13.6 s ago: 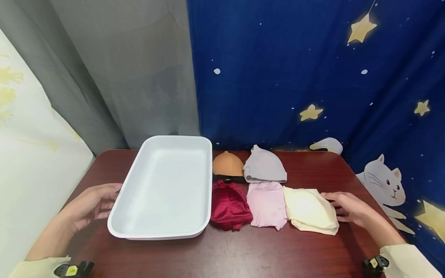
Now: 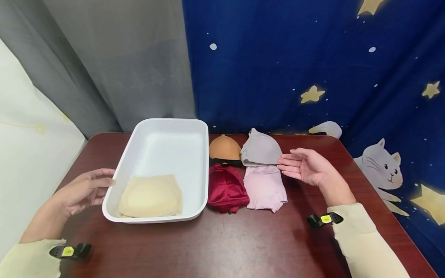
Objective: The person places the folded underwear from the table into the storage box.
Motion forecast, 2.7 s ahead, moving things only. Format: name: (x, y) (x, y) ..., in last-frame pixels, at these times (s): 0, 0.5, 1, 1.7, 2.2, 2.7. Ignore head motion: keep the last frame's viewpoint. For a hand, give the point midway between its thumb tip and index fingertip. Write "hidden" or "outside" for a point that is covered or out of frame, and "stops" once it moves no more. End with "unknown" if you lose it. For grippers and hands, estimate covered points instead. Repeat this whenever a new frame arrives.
right hand: (281, 154) (288, 161) (289, 170) (281, 173) (270, 178) (273, 178)

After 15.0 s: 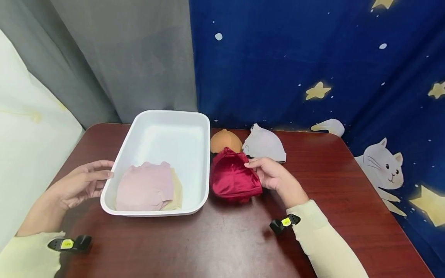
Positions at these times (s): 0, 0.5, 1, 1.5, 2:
dark red satin bra: (234, 177) (236, 166) (221, 163) (204, 160) (173, 162)
right hand: (239, 164) (242, 154) (225, 148) (210, 146) (181, 148)

